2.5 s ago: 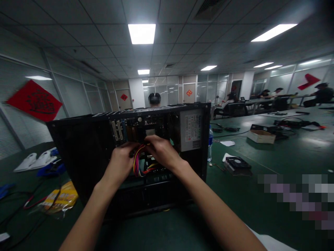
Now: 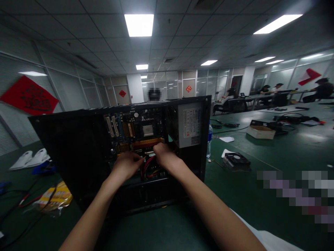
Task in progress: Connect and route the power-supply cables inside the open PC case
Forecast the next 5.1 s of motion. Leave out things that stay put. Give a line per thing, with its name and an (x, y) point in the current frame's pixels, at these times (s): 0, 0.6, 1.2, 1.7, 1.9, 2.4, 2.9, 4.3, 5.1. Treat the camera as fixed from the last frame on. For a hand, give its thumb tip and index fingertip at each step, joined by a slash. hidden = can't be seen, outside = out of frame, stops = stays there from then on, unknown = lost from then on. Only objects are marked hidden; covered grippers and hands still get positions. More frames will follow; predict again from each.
left hand: (144, 159)/(143, 162) (144, 159)/(143, 163) (143, 159)/(143, 164) (143, 160)/(144, 164) (145, 160)/(144, 165) (147, 164)/(143, 169) stops
right hand: (160, 155)/(155, 153) (158, 155)/(154, 154) (153, 155)/(149, 155) (150, 154)/(148, 153) (150, 155)/(148, 154) (150, 157)/(146, 154) (140, 142)/(141, 127) (188, 237)/(200, 234) (148, 163)/(149, 167)

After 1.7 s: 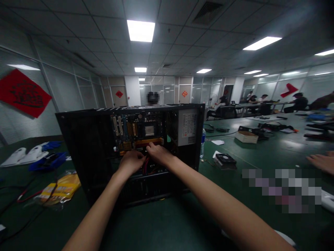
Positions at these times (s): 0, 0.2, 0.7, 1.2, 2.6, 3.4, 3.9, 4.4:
multicolored power-supply cable bundle: (147, 164) (146, 165) (146, 160) (147, 158) (150, 160) (148, 158) stops
left hand: (145, 157)/(145, 161) (147, 157)/(145, 162) (148, 160)/(144, 165) (150, 160)/(146, 164) (150, 161)/(147, 165) stops
right hand: (151, 152)/(149, 151) (151, 152)/(149, 152) (151, 155)/(148, 151) (143, 140)/(144, 127) (184, 221)/(194, 220) (149, 159)/(150, 163) stops

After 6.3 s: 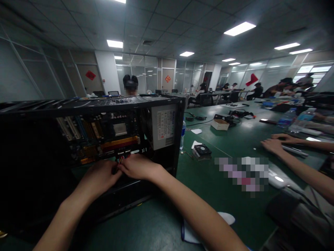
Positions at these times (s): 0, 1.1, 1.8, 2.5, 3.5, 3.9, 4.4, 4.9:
multicolored power-supply cable bundle: (121, 161) (120, 162) (125, 170) (114, 171) (118, 169) (124, 167) (117, 169) (117, 164)
left hand: (123, 169)/(119, 174) (119, 172)/(119, 176) (122, 168)/(120, 177) (102, 153)/(114, 154) (126, 175)/(116, 147) (123, 172)/(121, 152) (112, 163)/(117, 158) (114, 157)/(118, 153)
right hand: (118, 167)/(121, 168) (118, 169)/(121, 169) (125, 173)/(131, 172) (124, 145)/(129, 156) (121, 161)/(109, 159) (129, 155)/(124, 154) (126, 156)/(124, 155) (129, 152)/(126, 151)

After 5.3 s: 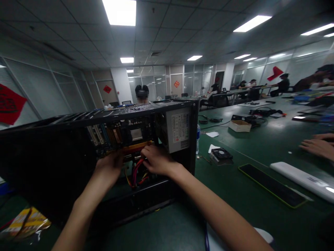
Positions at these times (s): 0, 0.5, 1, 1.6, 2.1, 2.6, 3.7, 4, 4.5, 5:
multicolored power-supply cable bundle: (136, 172) (137, 175) (137, 174) (138, 175) (139, 176) (137, 174) (138, 168) (141, 169) (147, 172) (139, 164)
left hand: (124, 157)/(126, 158) (132, 164)/(129, 175) (135, 165)/(136, 171) (135, 165)/(135, 171) (136, 164)/(137, 169) (135, 164)/(138, 167) (138, 166)/(134, 164) (142, 170)/(141, 169) (144, 170)/(142, 175) (125, 160)/(132, 151)
right hand: (145, 161)/(143, 159) (144, 163)/(143, 161) (144, 163)/(143, 161) (145, 164)/(144, 162) (144, 163)/(143, 163) (143, 160)/(142, 160) (141, 159)/(141, 158) (145, 165)/(142, 164) (155, 182)/(158, 175) (146, 143)/(146, 157)

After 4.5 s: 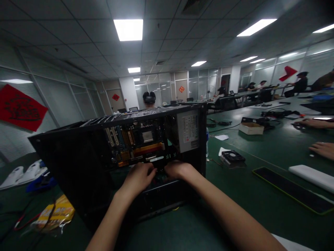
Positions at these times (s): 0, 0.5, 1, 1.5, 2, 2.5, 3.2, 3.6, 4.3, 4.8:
multicolored power-supply cable bundle: (158, 172) (151, 163) (150, 171) (150, 169) (151, 172) stops
left hand: (156, 169)/(154, 174) (138, 160)/(144, 151) (152, 165)/(157, 157) (143, 161)/(144, 156) (148, 163)/(148, 170) stops
right hand: (166, 182)/(168, 176) (157, 143)/(157, 157) (156, 163)/(153, 157) (158, 159)/(157, 158) (158, 162)/(157, 161) (158, 163)/(156, 162) stops

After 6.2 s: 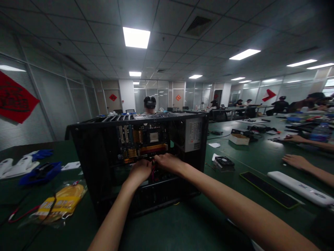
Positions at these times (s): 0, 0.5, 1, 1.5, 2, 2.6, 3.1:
left hand: (151, 162)/(152, 169) (150, 162)/(150, 168) (150, 162)/(151, 168) (151, 162)/(151, 166) (157, 165)/(152, 169) (158, 164)/(154, 169) (159, 163)/(155, 168)
right hand: (158, 162)/(157, 161) (159, 162)/(157, 161) (159, 163)/(158, 162) (158, 162)/(158, 161) (166, 165)/(163, 163) (258, 186)/(260, 175) (256, 184)/(262, 175)

